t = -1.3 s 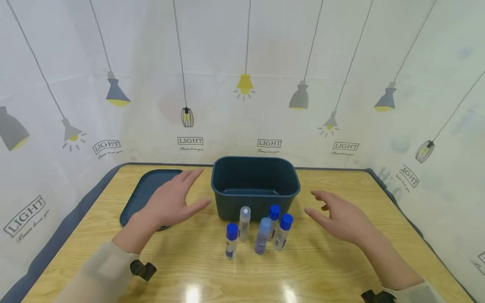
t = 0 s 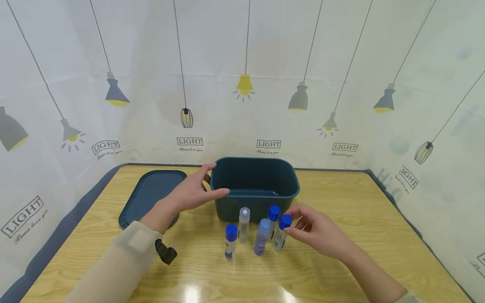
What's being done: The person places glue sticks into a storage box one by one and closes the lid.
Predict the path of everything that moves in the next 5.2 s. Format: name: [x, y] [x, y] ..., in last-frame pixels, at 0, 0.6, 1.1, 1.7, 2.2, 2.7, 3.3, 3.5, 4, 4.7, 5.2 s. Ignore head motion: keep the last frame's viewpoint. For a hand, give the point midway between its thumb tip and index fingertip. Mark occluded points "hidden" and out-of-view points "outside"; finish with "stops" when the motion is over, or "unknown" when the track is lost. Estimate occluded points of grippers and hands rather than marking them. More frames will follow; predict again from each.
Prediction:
clear glue stick with dark blue cap: [282, 233] [294, 223] [301, 187] [271, 172] [249, 173] [245, 178] [237, 179] stops
right hand: [283, 221] [296, 211] [304, 174] [273, 159] [250, 163] [245, 169] [238, 171] [238, 171] [237, 171] [240, 162] [255, 161]

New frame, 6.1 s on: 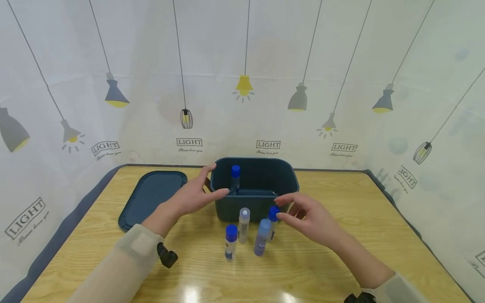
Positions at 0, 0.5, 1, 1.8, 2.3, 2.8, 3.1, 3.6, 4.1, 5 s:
clear glue stick with dark blue cap: [272, 222] [272, 222] [272, 223] [288, 210] [290, 186] [278, 167] [270, 167] [257, 168] [252, 174] [252, 180]
right hand: [276, 207] [272, 212] [272, 212] [290, 195] [293, 171] [281, 153] [272, 153] [257, 155] [253, 163] [253, 171]

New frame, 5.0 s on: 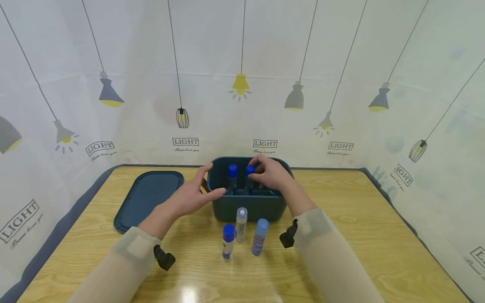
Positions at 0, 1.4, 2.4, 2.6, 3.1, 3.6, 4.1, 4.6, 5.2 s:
purple glue stick with light blue cap: [259, 237] [259, 237] [259, 237] [259, 237] [259, 237] [259, 237] [265, 229] [276, 211] [293, 171]
right hand: [250, 170] [256, 150] [274, 187] [270, 199] [261, 222] [260, 225] [266, 217] [278, 197] [296, 158]

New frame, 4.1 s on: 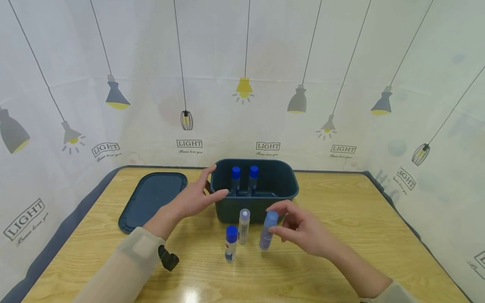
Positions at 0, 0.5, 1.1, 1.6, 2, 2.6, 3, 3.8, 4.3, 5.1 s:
purple glue stick with light blue cap: [268, 231] [279, 212] [296, 173] [290, 165] [280, 170] [271, 175] [269, 176] stops
right hand: [269, 218] [281, 198] [299, 161] [291, 154] [280, 159] [272, 163] [269, 165] [268, 172] [269, 171] [270, 165]

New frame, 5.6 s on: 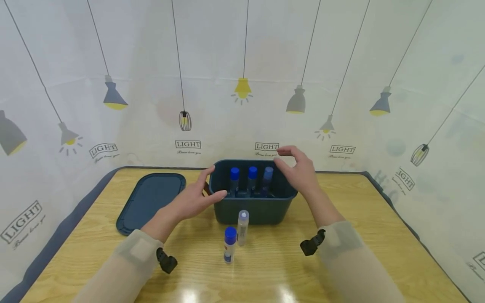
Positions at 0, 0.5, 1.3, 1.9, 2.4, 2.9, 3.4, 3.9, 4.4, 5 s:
clear glue stick with translucent white cap: [242, 227] [242, 227] [242, 227] [242, 228] [243, 228] [250, 224] [258, 208] [268, 178] [270, 175] [252, 180]
right hand: [275, 155] [273, 173] [252, 211] [243, 216] [243, 218] [250, 213] [261, 195] [272, 168] [272, 165] [252, 170]

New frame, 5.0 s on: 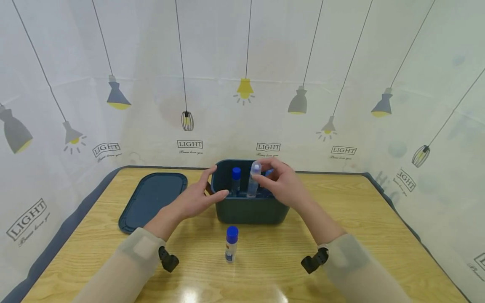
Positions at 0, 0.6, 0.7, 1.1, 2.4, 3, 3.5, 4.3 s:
clear glue stick with translucent white cap: [254, 180] [238, 181] [238, 182] [238, 187] stops
right hand: [254, 170] [238, 171] [237, 173] [237, 181] [239, 176] [247, 163] [248, 192] [233, 232]

